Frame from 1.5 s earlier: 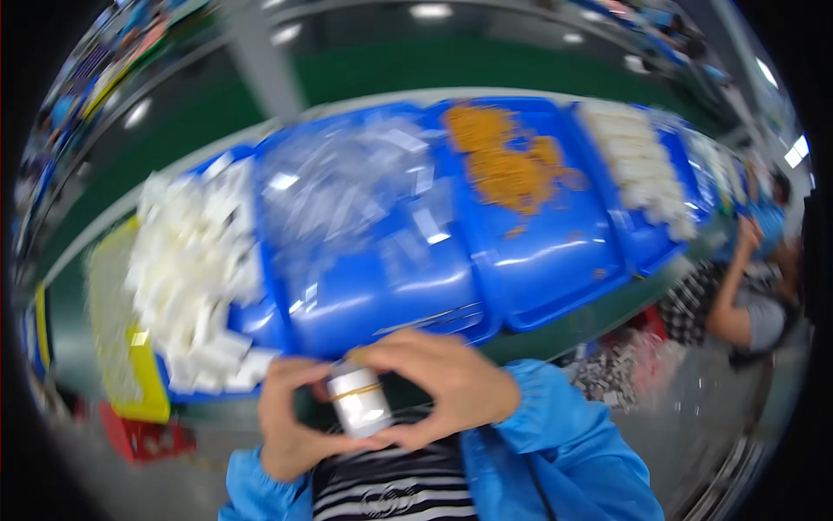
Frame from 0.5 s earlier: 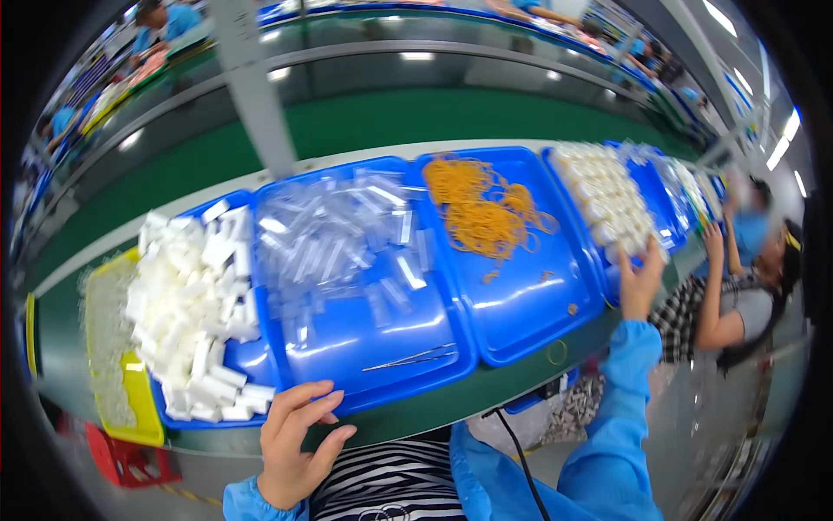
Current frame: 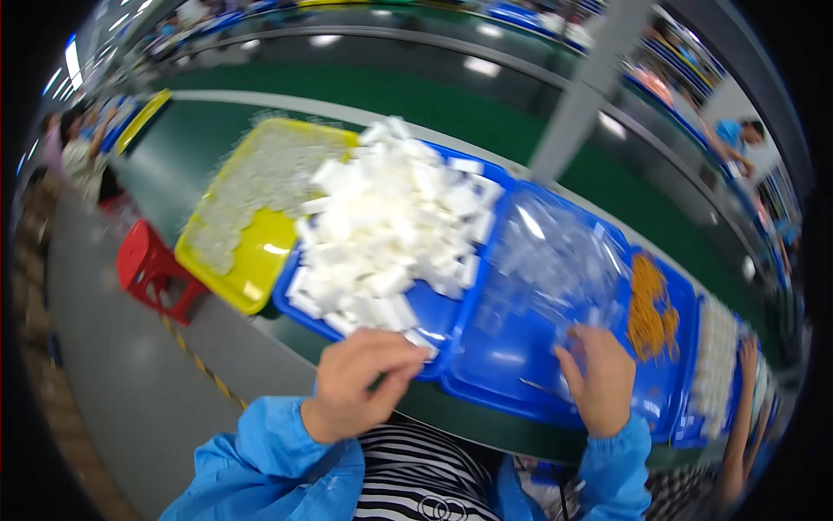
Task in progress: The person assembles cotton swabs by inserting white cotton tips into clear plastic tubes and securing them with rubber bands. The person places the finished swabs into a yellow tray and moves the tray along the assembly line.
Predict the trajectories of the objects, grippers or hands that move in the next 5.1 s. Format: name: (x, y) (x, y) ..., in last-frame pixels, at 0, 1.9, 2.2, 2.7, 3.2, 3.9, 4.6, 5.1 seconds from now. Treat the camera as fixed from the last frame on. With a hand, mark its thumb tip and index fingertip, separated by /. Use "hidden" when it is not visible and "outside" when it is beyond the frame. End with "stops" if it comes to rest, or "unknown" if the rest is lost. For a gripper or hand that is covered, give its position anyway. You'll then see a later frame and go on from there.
white pronged plastic holder: hidden (317, 308) (432, 382) (403, 358) (372, 341) (433, 384) (431, 372) (437, 368)
white foam tip: hidden (423, 323) (494, 319) (410, 357) (383, 337) (449, 393) hidden hidden
white foam tip: hidden hidden hidden hidden (420, 317) (468, 350) (443, 376) hidden
left hand: (408, 360)/(414, 351) (312, 320)/(309, 292) (406, 407)/(422, 395) (384, 382)/(378, 371) (365, 371)/(370, 362) (407, 417)/(433, 409) (403, 390)/(398, 371) (412, 395)/(418, 380)
right hand: (564, 354)/(577, 336) (430, 330)/(430, 304) (503, 318)/(503, 295) (443, 358)/(451, 318) (430, 326)/(430, 299) (460, 345)/(472, 327) (458, 383)/(465, 347) (446, 387)/(463, 359)

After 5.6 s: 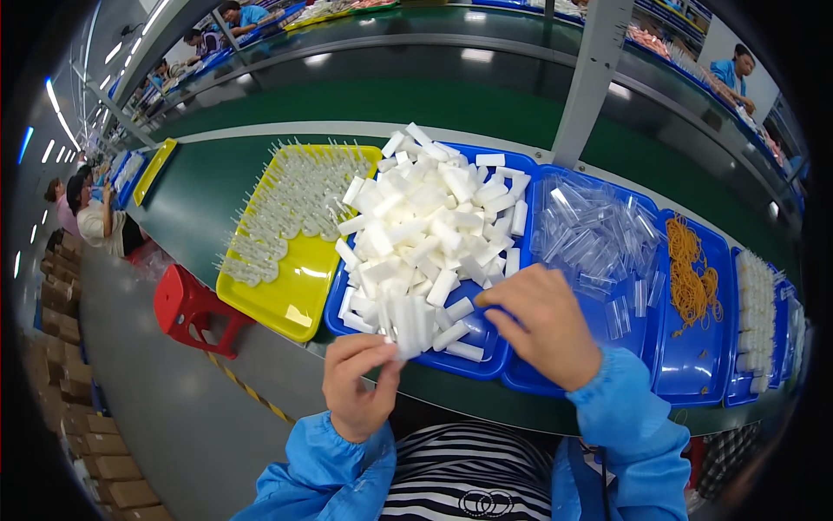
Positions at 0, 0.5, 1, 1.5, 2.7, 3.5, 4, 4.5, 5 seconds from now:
white pronged plastic holder: (405, 328) (418, 286) (429, 300) (498, 336) (530, 347) (472, 328) (436, 321) (429, 316) (498, 349)
white foam tip: hidden hidden hidden (571, 288) (543, 338) (484, 321) hidden hidden hidden
left hand: (398, 360)/(389, 350) (416, 318)/(396, 305) (433, 325)/(416, 314) (474, 376)/(494, 365) (501, 396)/(531, 373) (473, 363)/(471, 347) (440, 349)/(432, 337) (432, 342)/(429, 331) (478, 399)/(507, 381)
right hand: (498, 317)/(490, 300) (482, 322)/(471, 304) (485, 317)/(473, 296) (569, 288)/(581, 260) (555, 343)/(559, 321) (510, 349)/(515, 312) (469, 357)/(465, 334) (478, 339)/(467, 324) (558, 287)/(565, 254)

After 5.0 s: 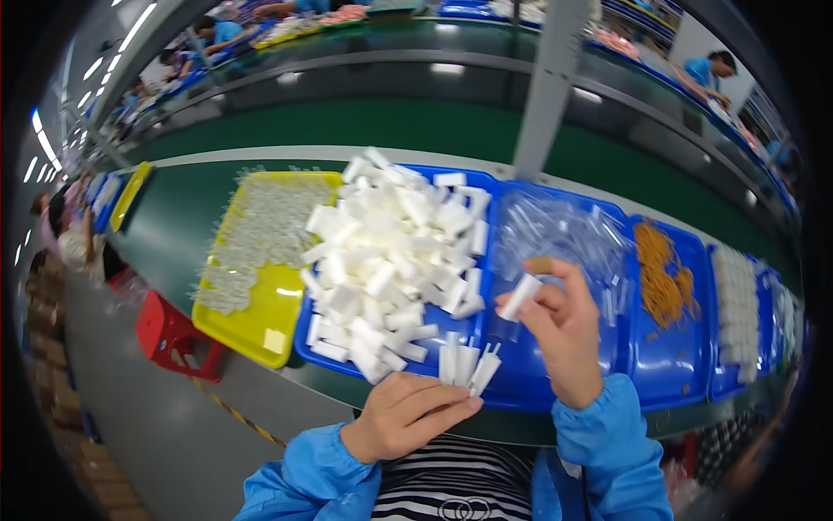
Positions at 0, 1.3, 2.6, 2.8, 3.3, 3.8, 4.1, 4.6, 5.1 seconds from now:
white pronged plastic holder: (465, 369) (493, 367) (400, 355) (488, 385) (508, 382) (503, 376) (512, 381) (524, 373) (507, 379)
white foam tip: (519, 297) (501, 358) hidden hidden hidden hidden hidden hidden hidden
white foam tip: hidden hidden (470, 331) (545, 322) (526, 367) (512, 383) hidden hidden hidden
left hand: (448, 416)/(474, 399) (464, 388)/(482, 388) (403, 390)/(410, 383) (460, 428)/(489, 420) (482, 425)/(510, 411) (467, 404)/(475, 387) (493, 413)/(492, 365) (507, 409)/(518, 374) (494, 399)/(499, 375)
right hand: (521, 306)/(528, 272) (514, 356)/(504, 338) (478, 340)/(471, 312) (546, 325)/(549, 305) (540, 359)/(543, 341) (530, 381)/(527, 365) (533, 388)/(536, 367) (532, 382)/(548, 362) (557, 363)/(564, 348)

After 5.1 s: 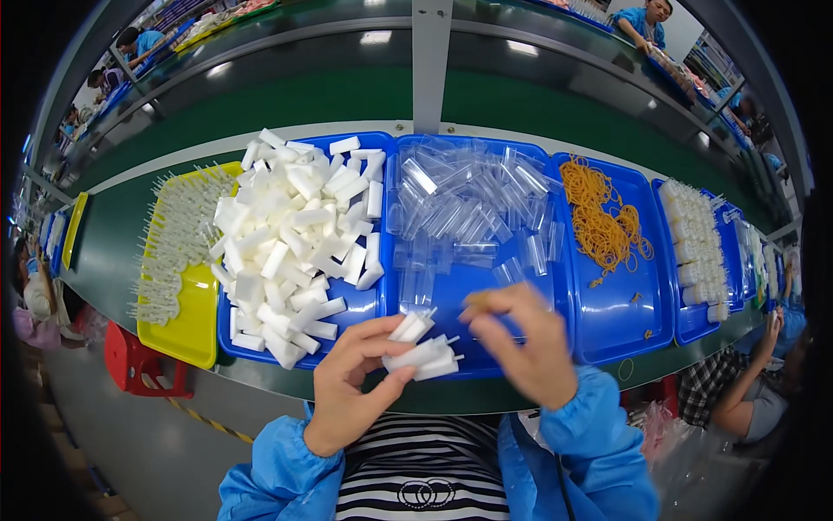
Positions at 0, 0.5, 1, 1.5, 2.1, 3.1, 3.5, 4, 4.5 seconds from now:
white pronged plastic holder: (422, 348) (430, 343) (449, 332) (437, 333) (435, 343) (446, 322) (446, 310) (468, 323) (459, 325)
clear plastic sleeve: (509, 275) (505, 303) (487, 310) (470, 317) (447, 350) hidden hidden hidden hidden
left hand: (413, 371)/(411, 344) (416, 366)/(418, 336) (431, 346)/(435, 328) (433, 354)/(432, 322) (415, 378)/(401, 350) (432, 351)/(421, 313) (433, 347)/(419, 309) (442, 348)/(449, 312) (450, 361)/(442, 322)
right hand: (477, 324)/(482, 306) (492, 313)/(501, 276) (476, 322)/(491, 288) (465, 327)/(467, 301) (441, 362)/(452, 327) (486, 337)/(486, 319) (471, 336)/(471, 320) (493, 342)/(494, 316) (475, 355)/(484, 322)

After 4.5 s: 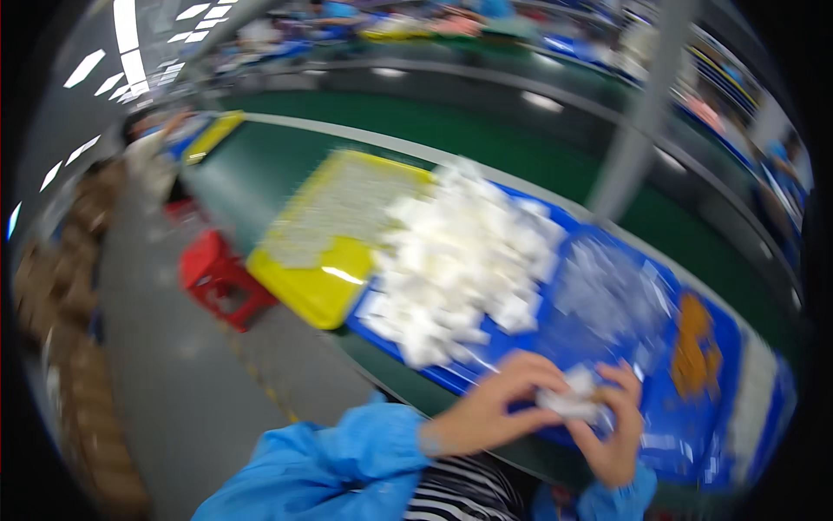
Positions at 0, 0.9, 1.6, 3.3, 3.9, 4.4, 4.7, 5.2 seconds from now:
white pronged plastic holder: (570, 396) (543, 390) (543, 396) (586, 402) (561, 411) (563, 398) (573, 399) (572, 398)
clear plastic sleeve: hidden (632, 381) (589, 388) (592, 398) hidden hidden hidden hidden
left hand: (549, 422)/(561, 388) (524, 403)/(535, 380) (526, 413)/(539, 389) (556, 421)/(568, 388) (541, 414)/(548, 392) (548, 407)/(562, 393) (553, 412)/(574, 397) (516, 387)/(531, 366)
right hand: (568, 425)/(588, 401) (618, 398)/(635, 373) (594, 391)/(607, 371) (594, 412)/(611, 396) (565, 434)/(584, 406) (694, 440)/(701, 428) unknown

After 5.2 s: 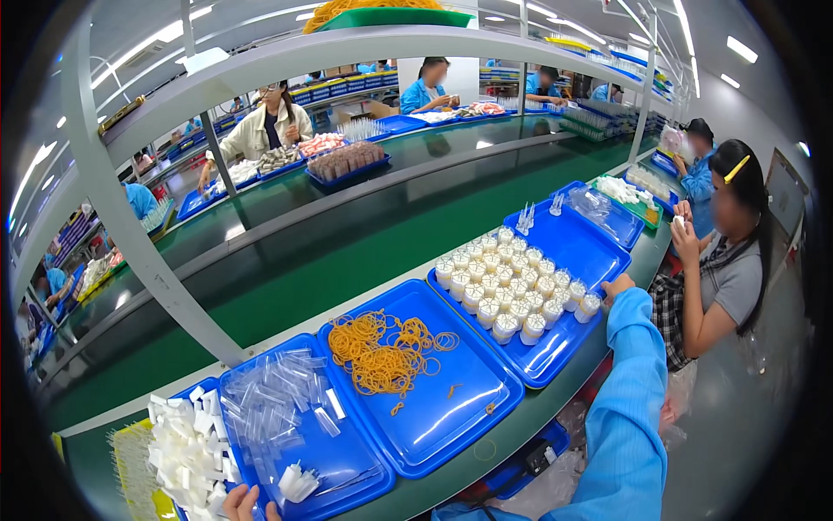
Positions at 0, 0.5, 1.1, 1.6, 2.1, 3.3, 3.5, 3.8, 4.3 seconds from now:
blue plastic tray: (573, 244) (582, 237) (536, 278) (414, 376) (392, 414) (184, 451) (147, 416) (140, 388) (155, 397)
single bare pronged holder: (556, 204) (562, 201) (475, 217) (363, 288) (395, 287) (115, 380) (101, 365) (108, 349) (123, 363)
small cluster of pronged holders: (526, 219) (530, 210) (438, 259) (300, 341) (301, 309) (120, 417) (99, 397) (105, 380) (120, 393)
bunch of white pronged holders: hidden hidden hidden hidden hidden outside outside (136, 507) (131, 505)
left hand: (271, 505)/(254, 490) (258, 501)/(247, 485) (302, 493)/(297, 477) (389, 431)/(398, 418) (291, 448)/(308, 433) outside/(140, 512) (167, 518)/(124, 519) (148, 490)/(124, 487) (127, 486)/(130, 487)
right hand: (601, 283)/(611, 291) (620, 242)/(621, 251) (630, 298)/(632, 309) (493, 424)/(502, 435) (638, 324)/(629, 320) (237, 401)/(230, 396) (184, 382)/(184, 374) (175, 358)/(180, 354) (190, 361)/(195, 359)

